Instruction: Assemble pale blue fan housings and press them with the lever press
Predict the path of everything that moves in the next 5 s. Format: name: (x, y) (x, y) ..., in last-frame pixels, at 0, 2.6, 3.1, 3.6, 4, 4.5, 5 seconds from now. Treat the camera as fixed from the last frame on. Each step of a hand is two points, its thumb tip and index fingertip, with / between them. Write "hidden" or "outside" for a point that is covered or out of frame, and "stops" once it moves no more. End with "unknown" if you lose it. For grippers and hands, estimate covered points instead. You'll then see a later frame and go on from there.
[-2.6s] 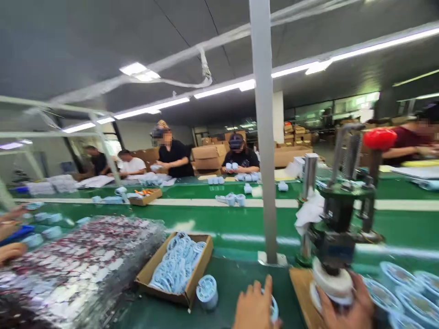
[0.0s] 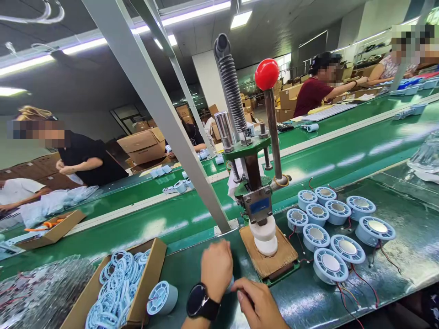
pale blue fan housing: (230, 284) (246, 308) (241, 311) (230, 284) (260, 247) (260, 244) (264, 252)
pale blue grille ring: hidden hidden (245, 306) (236, 275) hidden hidden hidden
right hand: (239, 294)/(231, 297) (256, 322)/(250, 280) (254, 316)/(248, 284) (285, 236)/(265, 180) (243, 78)/(233, 70) unknown

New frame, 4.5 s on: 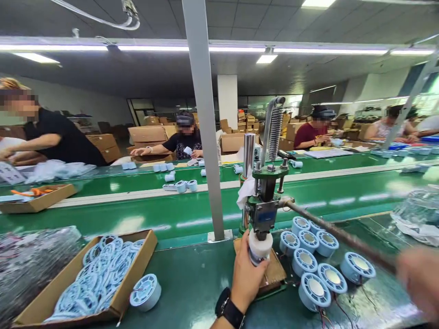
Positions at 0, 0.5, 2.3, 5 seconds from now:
pale blue fan housing: (259, 255) (262, 262) (384, 265) hidden
pale blue grille ring: hidden hidden (149, 263) (190, 311)
left hand: (265, 263)/(249, 232) (264, 277)/(255, 246) (145, 261)/(146, 257) (120, 267)/(125, 261)

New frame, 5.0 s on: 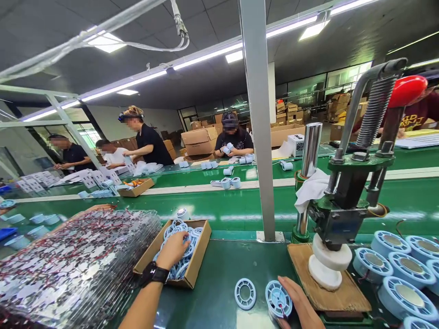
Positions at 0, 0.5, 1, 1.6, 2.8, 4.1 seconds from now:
pale blue fan housing: hidden (278, 296) (258, 297) (228, 268) (228, 262) (228, 262)
pale blue grille ring: (245, 293) (249, 296) (229, 270) (225, 301) (221, 294) (221, 294)
silver disc with wires: hidden hidden hidden hidden (221, 271) (243, 260)
left hand: (188, 241)/(190, 237) (249, 309)/(255, 281) (228, 279)/(230, 260) (231, 308)/(225, 285) (218, 252)/(220, 265) (216, 280)/(221, 286)

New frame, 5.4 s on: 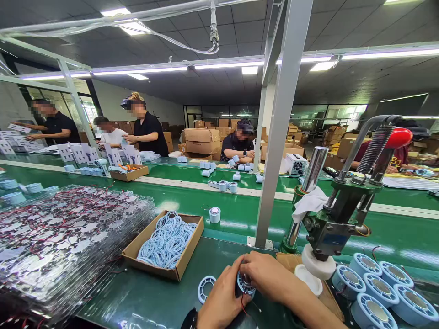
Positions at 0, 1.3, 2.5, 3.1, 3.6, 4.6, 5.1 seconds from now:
pale blue fan housing: (246, 283) (248, 283) (253, 282) (253, 282) (258, 296) (261, 299) (262, 293)
pale blue grille ring: (207, 290) (207, 290) (207, 290) (210, 285) (224, 283) (259, 290) (265, 289)
silver disc with wires: (246, 278) (248, 279) (253, 278) (253, 278) (258, 293) (261, 294) (264, 289)
left hand: (247, 300)/(246, 257) (239, 283)/(238, 279) (242, 295)/(245, 309) (209, 288)/(208, 271) (219, 296)/(220, 272) (255, 298)/(253, 261) (261, 302)/(259, 273)
right hand: (252, 278)/(245, 282) (253, 280)/(246, 279) (240, 236)/(236, 239) (254, 252)/(249, 237) (257, 317)/(254, 266) (264, 317)/(270, 270) (266, 316)/(269, 269)

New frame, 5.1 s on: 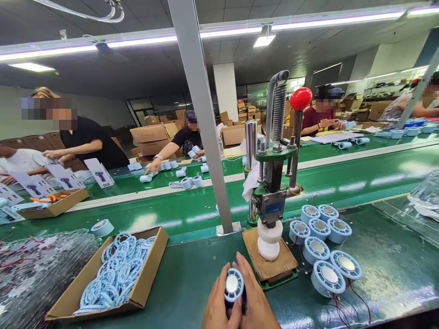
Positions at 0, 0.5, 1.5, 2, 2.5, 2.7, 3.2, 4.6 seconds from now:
pale blue fan housing: (233, 286) (251, 241) (263, 244) (263, 244) (263, 244) (263, 244) (267, 248) (381, 262)
pale blue fan housing: (204, 218) (204, 218) (204, 218) (204, 218) (232, 196) (204, 210) (228, 275) (236, 274)
pale blue grille ring: (233, 283) (252, 238) hidden hidden hidden hidden hidden hidden
left hand: (231, 298)/(228, 269) (258, 246)/(252, 227) (230, 231)/(227, 221) (226, 192)/(224, 192) (219, 183)/(218, 183) (208, 209)/(203, 205) (232, 278)/(224, 253) (189, 304)/(203, 292)
right hand: (240, 307)/(235, 262) (293, 79)/(279, 65) (326, 84)/(297, 76) unknown

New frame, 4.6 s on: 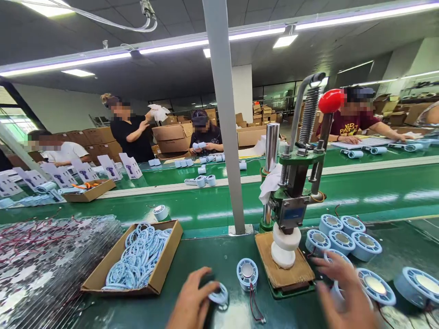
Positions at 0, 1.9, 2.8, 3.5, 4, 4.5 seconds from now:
pale blue fan housing: (247, 273) (254, 287) (254, 288) (283, 250) (281, 264) (281, 264)
pale blue fan housing: (160, 213) (160, 213) (160, 213) (160, 213) (160, 213) (193, 218)
pale blue grille ring: (219, 294) (253, 285) (252, 286) hidden hidden hidden
left hand: (201, 294)/(215, 285) (251, 296)/(246, 269) (253, 295)/(247, 269) (293, 252)/(287, 230) (203, 222)/(205, 215) (203, 218)/(200, 214)
right hand: (324, 283)/(329, 257) (266, 307)/(264, 280) (269, 308)/(270, 305) (305, 95)/(281, 80) unknown

